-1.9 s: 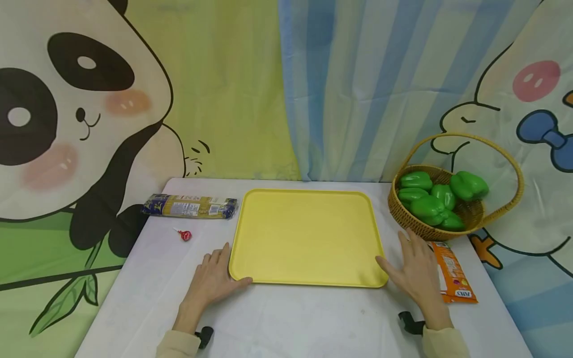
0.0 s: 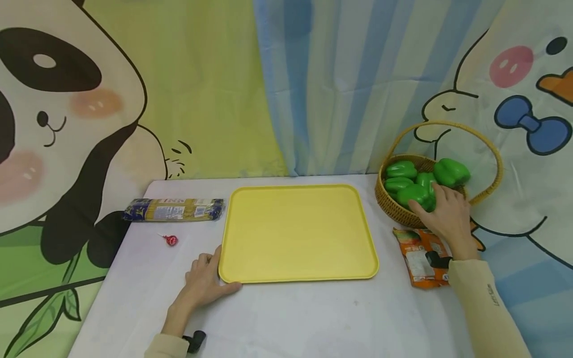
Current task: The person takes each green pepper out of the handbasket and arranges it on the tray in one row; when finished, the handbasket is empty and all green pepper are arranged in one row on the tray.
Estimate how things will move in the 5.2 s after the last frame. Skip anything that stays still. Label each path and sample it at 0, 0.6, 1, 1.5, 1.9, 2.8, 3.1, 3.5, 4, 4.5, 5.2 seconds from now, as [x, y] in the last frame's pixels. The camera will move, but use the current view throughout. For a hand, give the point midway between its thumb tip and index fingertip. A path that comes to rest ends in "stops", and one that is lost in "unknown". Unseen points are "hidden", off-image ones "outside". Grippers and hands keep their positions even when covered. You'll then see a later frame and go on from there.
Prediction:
green bell pepper: [415, 197] [413, 194] [412, 194] [415, 194] [416, 190] [397, 189] [389, 193] [381, 193] [362, 201] [344, 211] [321, 218]
right hand: [422, 193] [408, 187] [407, 193] [413, 193] [414, 188] [396, 186] [387, 188] [380, 190] [363, 200] [345, 212] [320, 219]

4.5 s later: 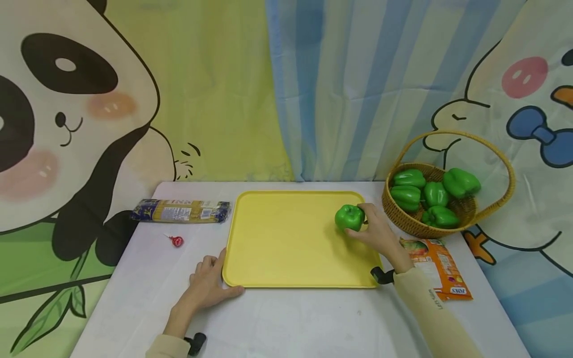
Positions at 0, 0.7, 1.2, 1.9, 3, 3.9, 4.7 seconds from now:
green bell pepper: [349, 218] [326, 224] [302, 225] [259, 228] [238, 223] stops
right hand: [351, 219] [325, 225] [300, 225] [257, 228] [236, 222] [236, 222] [262, 217]

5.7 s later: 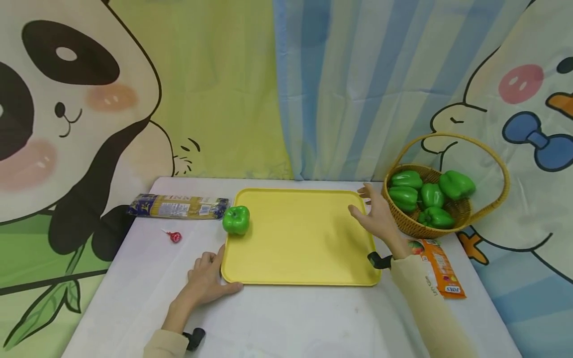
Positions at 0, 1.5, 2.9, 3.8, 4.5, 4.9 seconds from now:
green bell pepper: [457, 185] [454, 181] [453, 179] [417, 169] [375, 172] [348, 182]
right hand: [353, 195] [458, 175] [458, 178] [419, 168] [376, 168] [342, 178]

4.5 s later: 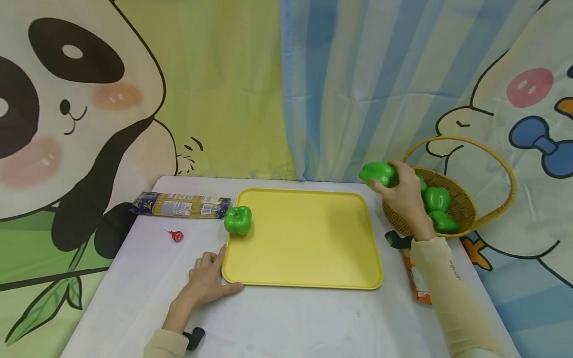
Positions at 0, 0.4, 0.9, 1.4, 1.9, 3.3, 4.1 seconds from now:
green bell pepper: [379, 175] [351, 184] [316, 207] [304, 215] [300, 218] [269, 220] [263, 219]
right hand: [380, 171] [345, 180] [306, 206] [292, 216] [290, 219] [265, 221] [260, 219]

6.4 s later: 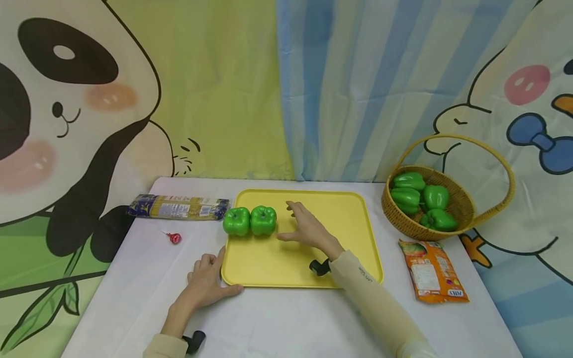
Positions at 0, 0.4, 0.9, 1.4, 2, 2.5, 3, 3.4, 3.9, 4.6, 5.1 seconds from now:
green bell pepper: [406, 199] [406, 199] [406, 199] [406, 199] [405, 198] [405, 198] [405, 197] [406, 196] [409, 192] [412, 189] [399, 192]
right hand: [279, 219] [308, 216] [360, 202] [404, 191] [414, 190] [412, 191] [408, 194] [409, 195] [414, 193] [417, 188] [401, 186]

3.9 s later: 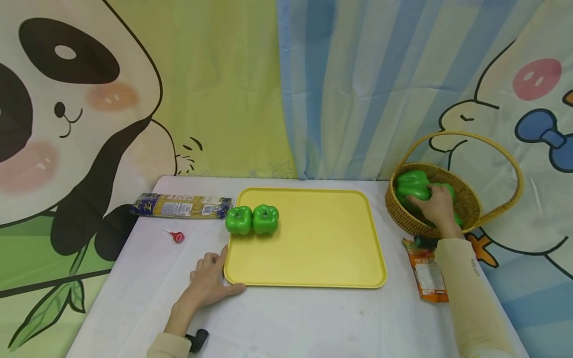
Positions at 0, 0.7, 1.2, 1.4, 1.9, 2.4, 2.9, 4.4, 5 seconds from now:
green bell pepper: [414, 191] [417, 188] [403, 190] [395, 194] [373, 205] [353, 214] [339, 216] [319, 220] [295, 223]
right hand: [418, 191] [421, 186] [405, 185] [396, 188] [369, 199] [345, 211] [328, 218] [309, 219] [286, 222]

